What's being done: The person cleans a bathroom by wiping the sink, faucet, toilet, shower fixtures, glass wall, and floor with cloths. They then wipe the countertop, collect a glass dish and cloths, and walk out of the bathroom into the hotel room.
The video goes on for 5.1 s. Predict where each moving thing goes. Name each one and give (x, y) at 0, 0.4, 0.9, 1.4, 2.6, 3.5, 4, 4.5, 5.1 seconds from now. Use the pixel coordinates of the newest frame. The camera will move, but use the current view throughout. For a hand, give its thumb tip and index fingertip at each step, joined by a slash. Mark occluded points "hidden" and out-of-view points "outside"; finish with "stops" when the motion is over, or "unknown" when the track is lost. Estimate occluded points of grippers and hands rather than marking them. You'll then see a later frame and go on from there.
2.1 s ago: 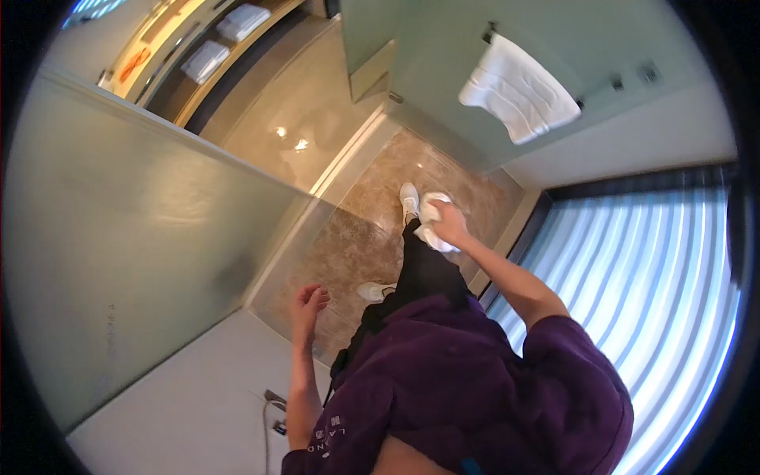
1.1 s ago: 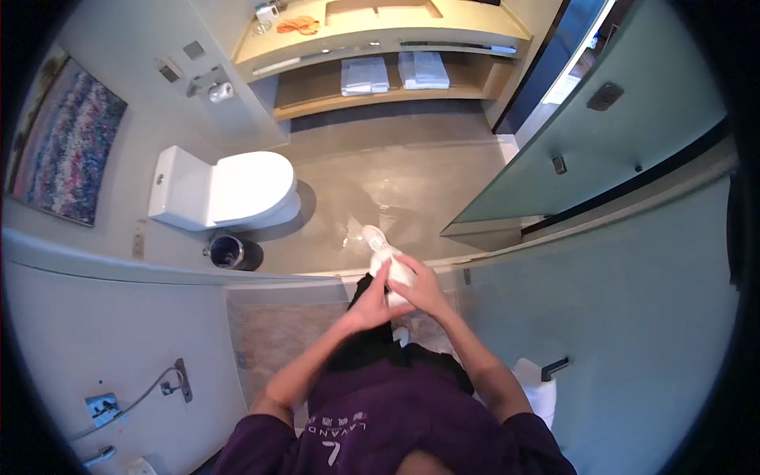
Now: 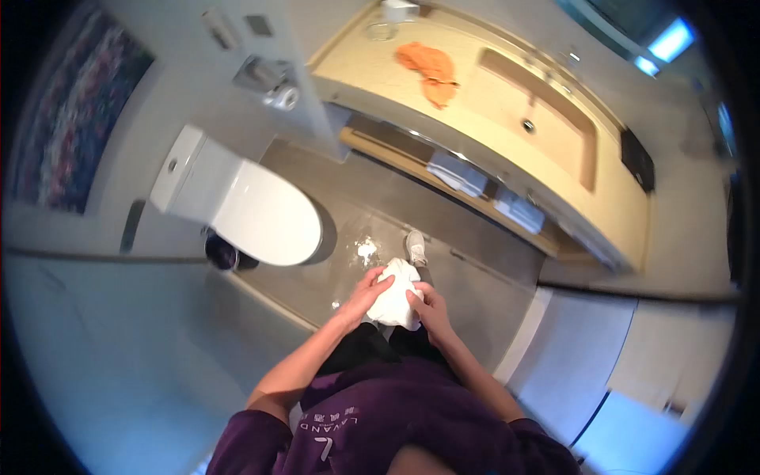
white towel: (395, 294) (403, 201) (373, 231) (390, 300) (282, 269) (292, 266) (330, 269) (357, 320) (366, 291)
left hand: (392, 274)/(389, 265) (401, 212)/(401, 217) (383, 261)/(370, 261) (393, 314)/(383, 299) (262, 278)/(255, 271) (284, 278)/(274, 276) (329, 289)/(318, 286) (392, 348)/(382, 347) (389, 302)/(376, 306)
right hand: (407, 291)/(403, 285) (420, 225)/(416, 212) (390, 193)/(388, 200) (394, 301)/(392, 299) (353, 225)/(355, 224) (325, 248)/(315, 247) (356, 237)/(343, 240) (366, 307)/(355, 313) (363, 265)/(356, 273)

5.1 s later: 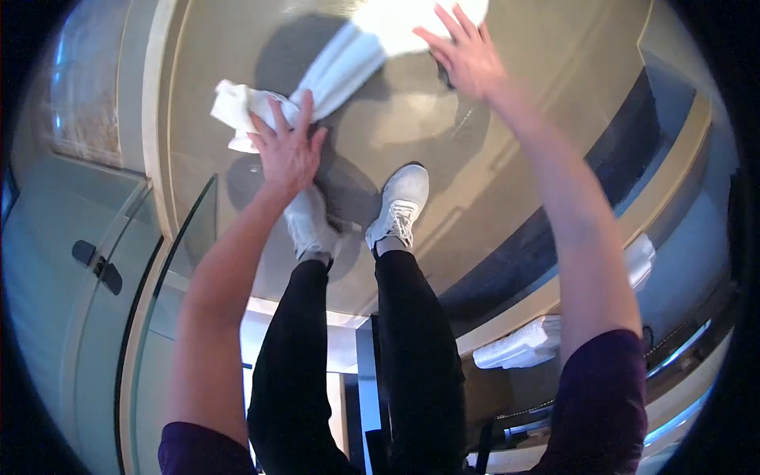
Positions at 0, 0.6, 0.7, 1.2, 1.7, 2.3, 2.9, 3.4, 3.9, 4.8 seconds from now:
white towel: (350, 57) (359, 174) (344, 194) (330, 325) (320, 474) outside outside outside outside outside
left hand: (316, 126)/(301, 92) (305, 187)/(319, 168) (281, 217)/(290, 201) (305, 312)/(312, 301) (320, 471)/(316, 453) outside unknown
right hand: (436, 52)/(413, 31) (403, 220)/(407, 198) (389, 227)/(384, 205) (347, 339)/(342, 321) outside outside outside outside outside outside

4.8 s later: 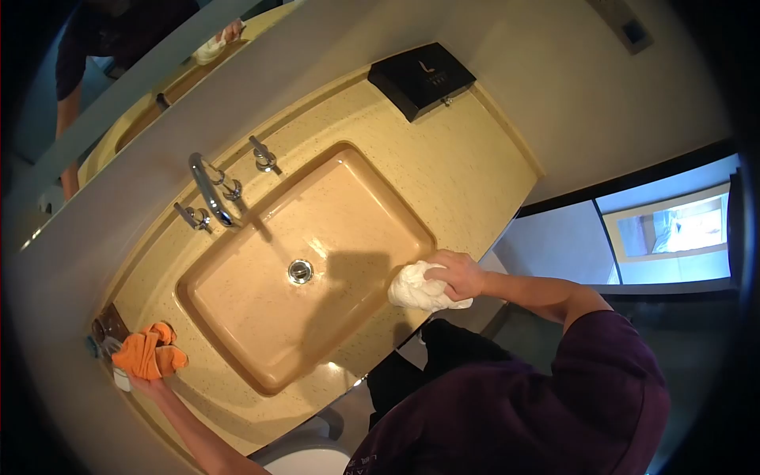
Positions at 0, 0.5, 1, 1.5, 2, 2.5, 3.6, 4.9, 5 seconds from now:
white towel: (422, 287) (468, 259) (549, 290) (560, 297) (588, 271) (604, 258) (588, 121) (552, 64) hidden
orange cloth: (148, 353) (240, 419) (510, 317) (579, 259) (600, 208) (613, 195) (590, 108) (555, 44) (557, 43)
clear glass dish: (110, 351) (198, 425) (540, 262) (602, 230) (615, 190) (624, 181) (593, 84) (555, 21) (558, 21)
white plastic mug: (122, 379) (321, 371) (552, 278) (607, 246) (621, 200) hidden hidden hidden hidden
left hand: (124, 353)/(126, 342) (222, 413)/(222, 391) (541, 278)/(539, 278) (600, 231)/(600, 239) (614, 190)/(615, 196) (628, 190)/(622, 186) (594, 89)/(596, 92) (559, 25)/(557, 29) (562, 25)/(560, 29)
right hand: (449, 279)/(431, 274) (481, 260)/(476, 250) (555, 285)/(555, 275) (564, 292)/(564, 290) (592, 277)/(591, 275) (605, 255)/(603, 253) (596, 130)/(592, 125) (541, 53)/(533, 51) (555, 62)/(544, 61)

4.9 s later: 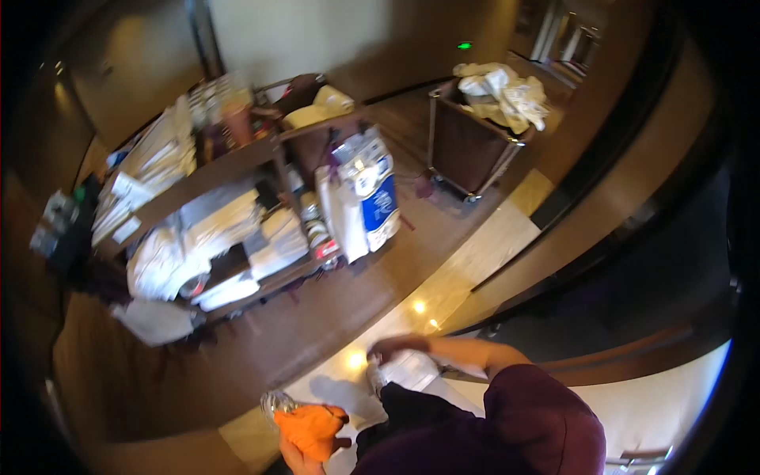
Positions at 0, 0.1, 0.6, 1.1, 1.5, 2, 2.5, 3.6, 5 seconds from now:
orange cloth: (313, 430) (304, 440) outside outside outside outside hidden hidden hidden
clear glass dish: (279, 406) (269, 420) (295, 468) outside outside hidden hidden hidden hidden
left hand: (290, 415)/(308, 408) (280, 431)/(297, 420) outside/(308, 463) outside outside unknown
right hand: (380, 359)/(370, 350) (372, 411)/(355, 403) (305, 465)/outside outside outside unknown

